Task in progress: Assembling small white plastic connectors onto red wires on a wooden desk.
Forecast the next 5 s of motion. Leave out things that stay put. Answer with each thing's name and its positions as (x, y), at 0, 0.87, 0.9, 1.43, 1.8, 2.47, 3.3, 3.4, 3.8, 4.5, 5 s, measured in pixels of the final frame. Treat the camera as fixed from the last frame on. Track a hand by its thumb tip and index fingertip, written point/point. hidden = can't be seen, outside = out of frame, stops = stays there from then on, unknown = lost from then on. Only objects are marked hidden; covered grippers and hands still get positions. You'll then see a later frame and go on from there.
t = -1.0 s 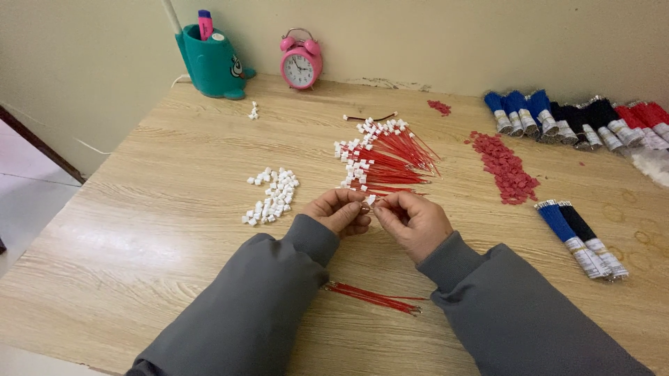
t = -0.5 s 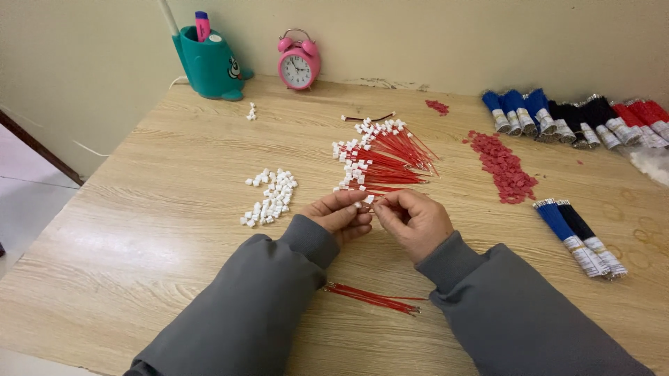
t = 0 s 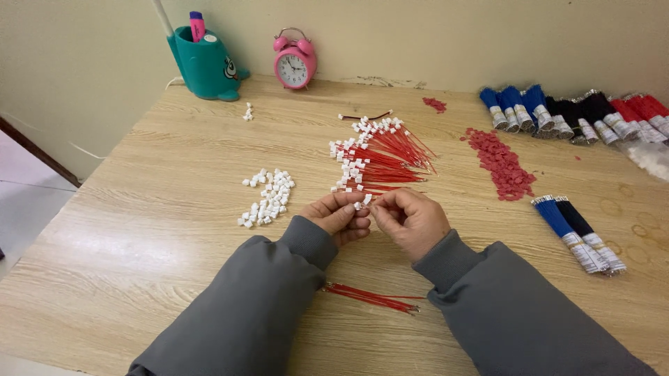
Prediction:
left hand: (353, 208)/(361, 198) (295, 195)/(292, 169) (278, 194)/(275, 168) (292, 223)/(293, 208) (314, 216)/(318, 202) (357, 209)/(357, 196) (355, 208)/(361, 197) (355, 209)/(359, 199) (360, 214)/(364, 203) (359, 208)/(360, 195) (292, 219)/(292, 193)
right hand: (372, 210)/(375, 207) (385, 198)/(377, 192) (386, 196)/(376, 191) (380, 200)/(374, 197) (388, 198)/(391, 195) (371, 205)/(369, 205) (373, 209)/(370, 209) (372, 209)/(371, 209) (373, 213)/(378, 217) (372, 206)/(381, 195) (371, 293)/(380, 288)

